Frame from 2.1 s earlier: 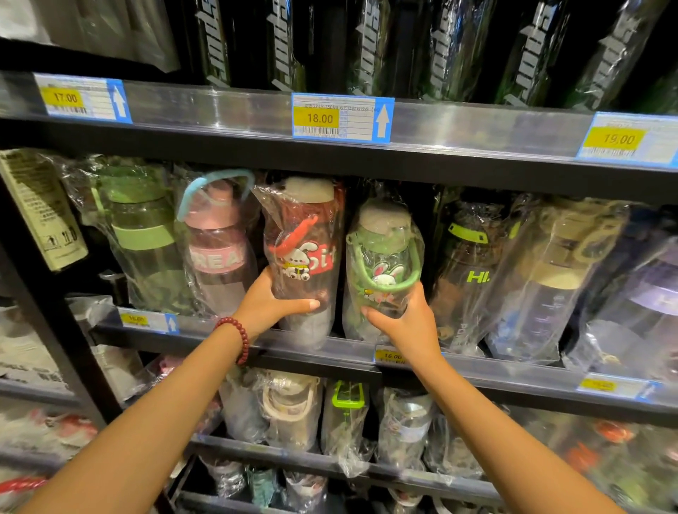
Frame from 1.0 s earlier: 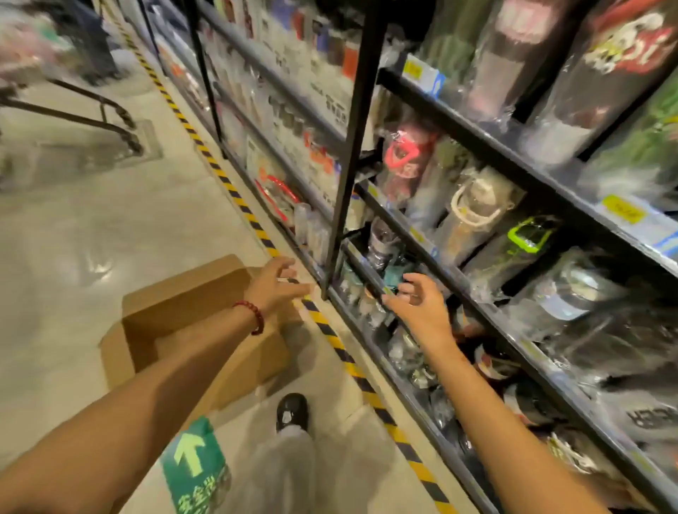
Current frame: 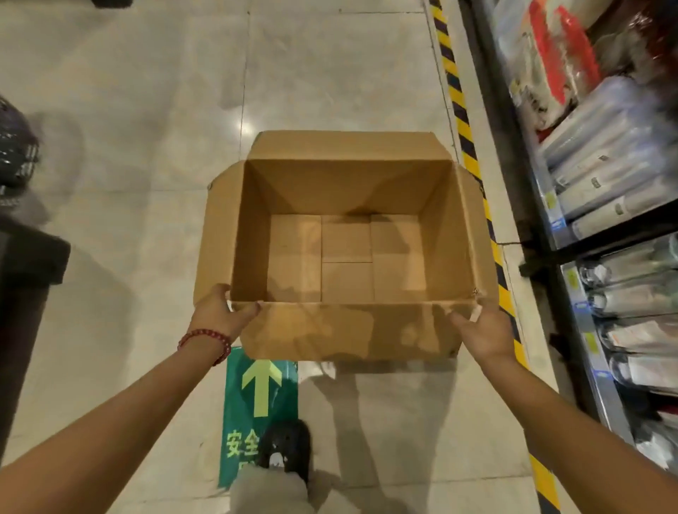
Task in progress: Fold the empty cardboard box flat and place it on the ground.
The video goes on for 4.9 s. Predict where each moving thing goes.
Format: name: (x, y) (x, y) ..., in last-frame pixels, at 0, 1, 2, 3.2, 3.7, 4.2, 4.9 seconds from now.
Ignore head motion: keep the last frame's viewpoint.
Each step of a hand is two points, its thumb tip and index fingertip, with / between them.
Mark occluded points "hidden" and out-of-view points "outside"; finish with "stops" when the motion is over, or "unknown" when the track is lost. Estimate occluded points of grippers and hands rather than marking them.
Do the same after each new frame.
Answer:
brown cardboard box with orange print: (347, 246) (344, 238) (352, 309) (332, 312) (331, 293) (332, 305) (320, 307)
left hand: (262, 300)/(231, 289) (254, 279)/(234, 259) (289, 294)/(259, 242) (311, 299)/(328, 253) (323, 293)/(323, 243) (207, 277)/(169, 263) (175, 284)/(173, 276)
right hand: (442, 308)/(468, 302) (439, 272)/(460, 266) (444, 363)/(455, 356) (457, 313)/(500, 278) (452, 298)/(453, 297) (429, 276)/(440, 267) (424, 281)/(441, 263)

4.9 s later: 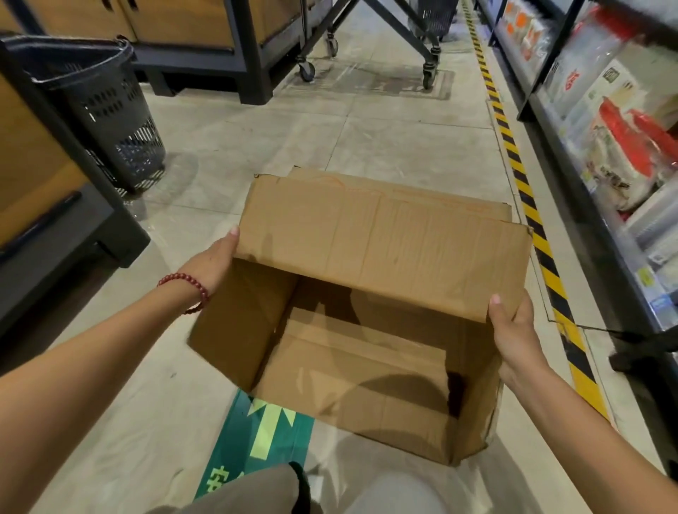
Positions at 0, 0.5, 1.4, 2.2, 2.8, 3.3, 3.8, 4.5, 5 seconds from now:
brown cardboard box with orange print: (366, 307) (364, 306) (286, 285) (241, 273) (228, 245) (227, 242) (214, 245) (221, 251) (214, 247)
left hand: (237, 224)/(233, 236) (166, 192)/(206, 215) (365, 310)/(351, 252) (233, 305)/(260, 251) (294, 309)/(294, 250) (284, 253)/(257, 214) (248, 276)/(271, 248) (302, 281)/(283, 238) (302, 306)/(288, 245)
right hand: (495, 289)/(515, 280) (505, 328)/(496, 311) (286, 387)/(292, 350) (359, 283)/(361, 288) (311, 299)/(316, 304) (355, 257)/(343, 259) (303, 274)/(318, 236) (357, 314)/(351, 329) (313, 221)/(314, 203)

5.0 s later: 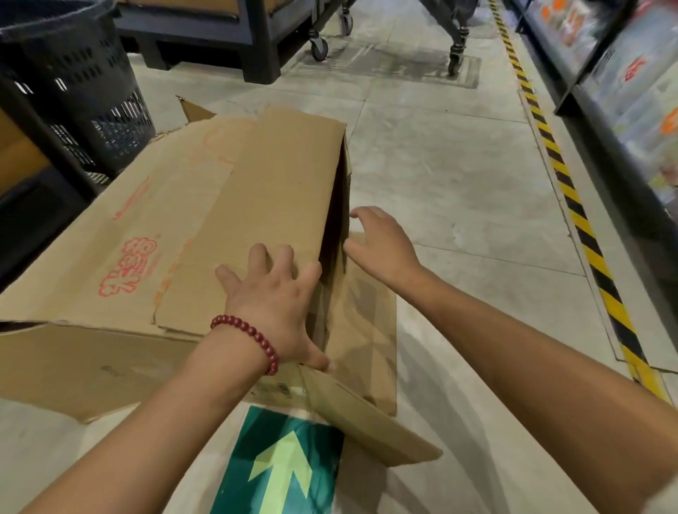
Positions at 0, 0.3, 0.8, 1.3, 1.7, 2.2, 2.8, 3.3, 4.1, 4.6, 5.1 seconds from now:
brown cardboard box with orange print: (212, 270) (218, 266) (220, 271) (224, 264) (230, 265) (245, 263) (283, 264) (289, 277) (352, 328) (353, 334) (365, 327)
left hand: (339, 364)/(316, 270) (330, 327)/(312, 258) (322, 366)/(313, 292) (311, 273)/(298, 244) (249, 207)/(232, 183) (361, 307)/(354, 271) (299, 349)/(293, 323) (299, 379)/(297, 355) (265, 419)/(222, 413) (243, 405)/(206, 428) (262, 382)/(251, 381)
right hand: (347, 235)/(348, 208) (351, 219)/(342, 188) (392, 194)/(406, 162) (317, 215)/(312, 194) (346, 181)/(347, 163) (375, 321)/(383, 265) (380, 336)/(388, 303) (377, 369)/(393, 365) (504, 440)/(509, 428) (498, 429)/(514, 431) (506, 389)/(505, 384)

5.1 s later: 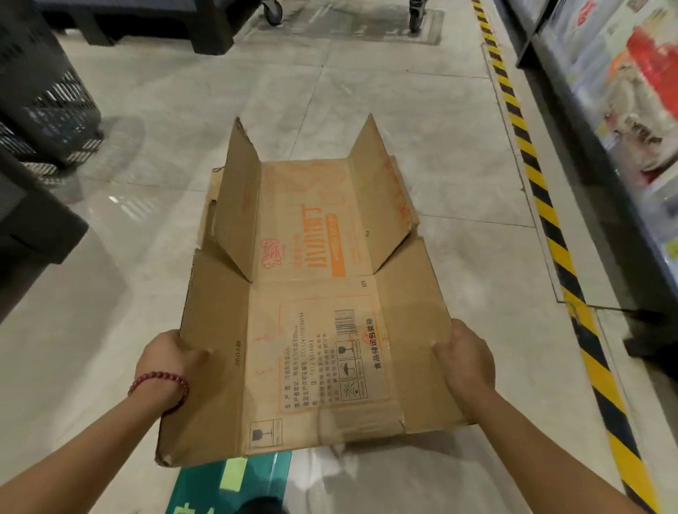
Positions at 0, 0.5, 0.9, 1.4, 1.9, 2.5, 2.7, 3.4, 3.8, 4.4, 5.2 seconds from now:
brown cardboard box with orange print: (316, 291) outside hidden hidden outside outside outside outside outside stops
left hand: (209, 348)/(199, 350) (66, 201)/(51, 213) unknown
right hand: (438, 334)/(439, 330) (579, 244)/(564, 244) unknown

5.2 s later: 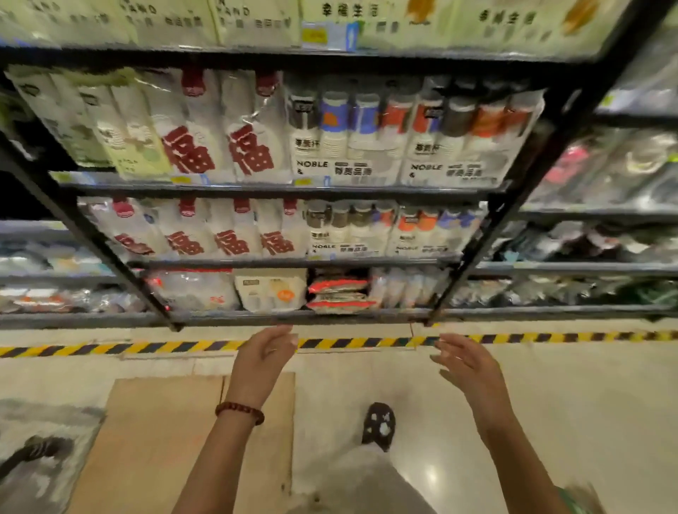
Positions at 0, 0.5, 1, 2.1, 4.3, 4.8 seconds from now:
left hand: (297, 341)/(297, 332) (579, 423)/(577, 413) outside outside outside outside
right hand: (439, 355)/(436, 339) outside outside outside outside outside

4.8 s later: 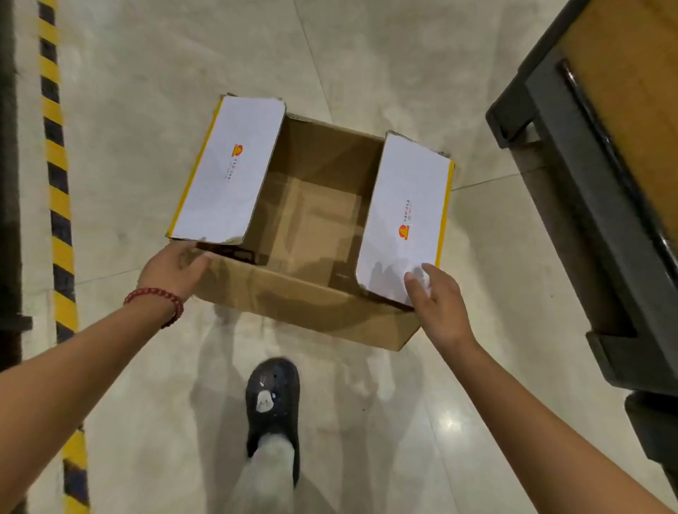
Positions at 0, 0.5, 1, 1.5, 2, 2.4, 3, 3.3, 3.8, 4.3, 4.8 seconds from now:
yellow cardboard box with white flaps: (312, 228) (312, 238) (309, 269) (315, 238) (297, 274) (271, 302) (287, 283) (287, 290) (287, 271) (266, 294) (264, 290)
left hand: (210, 252)/(200, 244) (220, 265)/(178, 244) (123, 243)/(139, 252) (266, 230)/(241, 205) (268, 250)/(227, 204) (281, 234)/(278, 192) (277, 295)/(303, 275) (264, 296)/(328, 268) (221, 272)/(259, 224) (229, 240)/(223, 200) (292, 264)/(281, 221)
right hand: (407, 269)/(412, 270) (402, 287)/(420, 262) (436, 292)/(418, 291) (411, 266)/(426, 253) (388, 349)/(416, 320) (368, 375)/(398, 349) (406, 329)/(422, 321) (410, 334)/(421, 306) (362, 307)/(382, 254) (349, 295)/(376, 253) (311, 378)/(303, 353)

